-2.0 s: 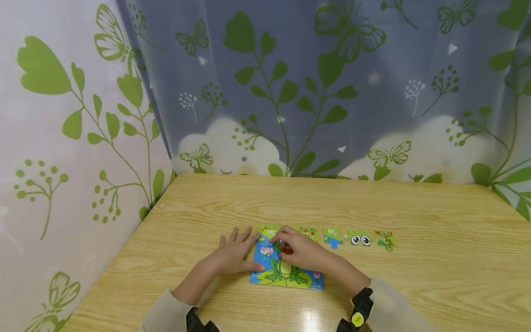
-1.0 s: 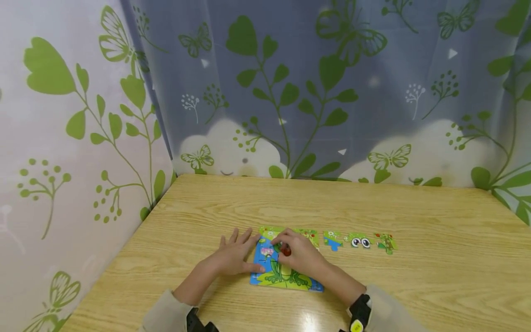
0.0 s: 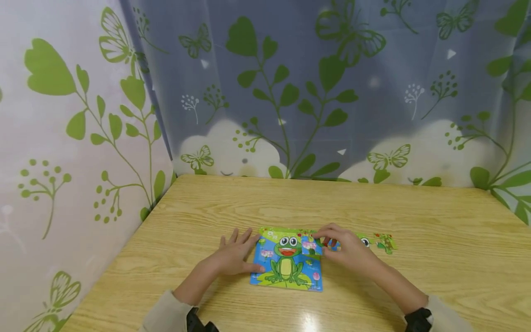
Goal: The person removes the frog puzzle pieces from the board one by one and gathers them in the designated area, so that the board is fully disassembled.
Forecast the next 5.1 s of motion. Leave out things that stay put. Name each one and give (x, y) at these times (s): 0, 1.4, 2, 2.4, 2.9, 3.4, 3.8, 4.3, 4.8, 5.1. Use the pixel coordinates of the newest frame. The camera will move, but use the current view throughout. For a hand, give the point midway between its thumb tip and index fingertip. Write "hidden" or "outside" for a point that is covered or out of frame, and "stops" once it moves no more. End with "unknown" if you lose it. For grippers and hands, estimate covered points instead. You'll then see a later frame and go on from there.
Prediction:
blue puzzle piece with pink lotus: (312, 247) (337, 261) stops
puzzle piece with frog's red mouth: (287, 254) (287, 254) (287, 254) (287, 254) (287, 254) (287, 254) (287, 252) (288, 251) (291, 250) (308, 250)
right hand: (315, 240) (339, 255) (339, 257) (339, 256) (328, 248) (292, 248) (287, 250) (287, 250) (292, 246) (307, 245)

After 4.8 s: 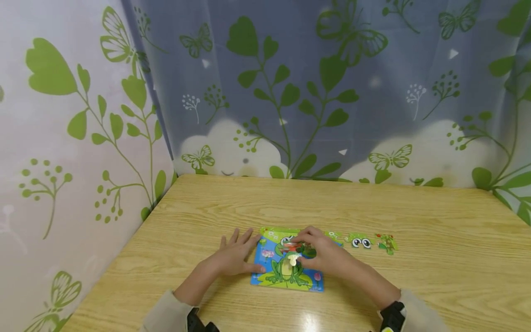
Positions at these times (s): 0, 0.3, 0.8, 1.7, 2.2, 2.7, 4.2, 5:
puzzle piece with frog's red mouth: (292, 250) (309, 250) (344, 252) (366, 262) stops
right hand: (293, 246) (308, 246) (342, 248) (361, 260) (361, 261) (362, 261) (306, 253) (305, 254)

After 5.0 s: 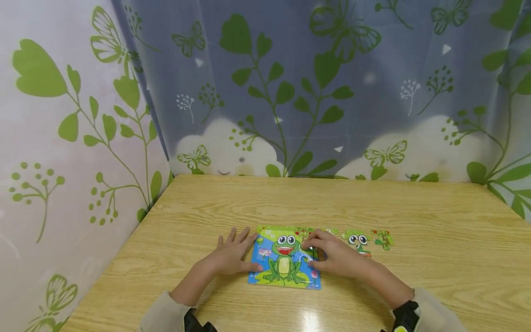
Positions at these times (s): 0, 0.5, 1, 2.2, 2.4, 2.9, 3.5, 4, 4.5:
blue and green pond edge puzzle piece: (309, 255) (308, 254) (308, 254) (313, 251) (323, 250) (366, 249) (388, 258) stops
right hand: (302, 252) (301, 252) (302, 252) (309, 248) (321, 246) (363, 246) (383, 256) stops

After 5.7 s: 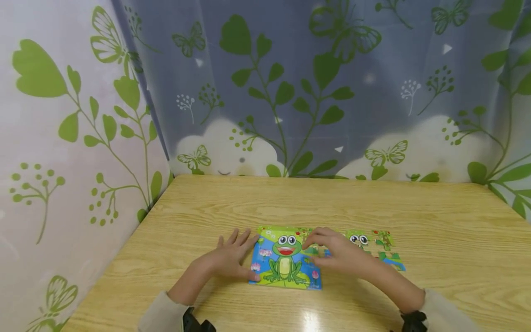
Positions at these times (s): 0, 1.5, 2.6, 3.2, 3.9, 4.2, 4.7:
corner puzzle piece with lotus and lily pad: (261, 271) (261, 271) (261, 269) (265, 263) (313, 267) (333, 274) (339, 287)
right hand: (304, 250) (267, 264) (267, 259) (271, 255) (313, 256) (330, 265) (337, 277)

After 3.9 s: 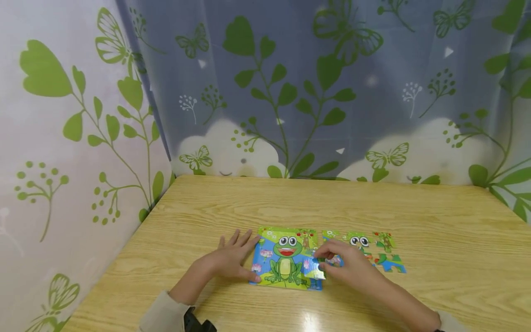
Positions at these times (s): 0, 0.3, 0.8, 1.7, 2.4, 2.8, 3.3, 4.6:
corner puzzle piece with lotus and lily pad: (314, 267) (334, 275) (340, 288) (340, 289) stops
puzzle piece with frog's belly and legs: (285, 274) (285, 274) (285, 274) (285, 274) (285, 274) (285, 274) (285, 273) (312, 267)
right hand: (314, 257) (331, 266) (338, 278) (338, 281) (309, 266) (290, 266) (289, 266) (315, 261)

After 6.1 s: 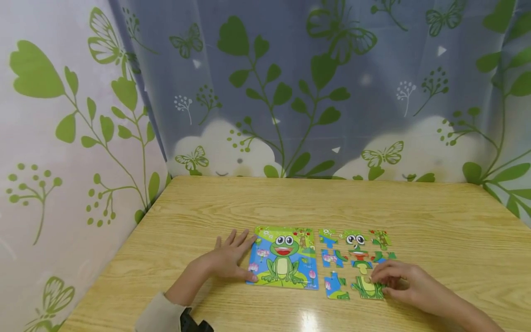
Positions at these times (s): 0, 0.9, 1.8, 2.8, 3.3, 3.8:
blue corner puzzle piece with pink bud: (307, 275) (307, 275) (307, 275) (306, 273) (337, 262) (380, 273)
right hand: (370, 279) (358, 270) (302, 271) (305, 264) (335, 258) (373, 265)

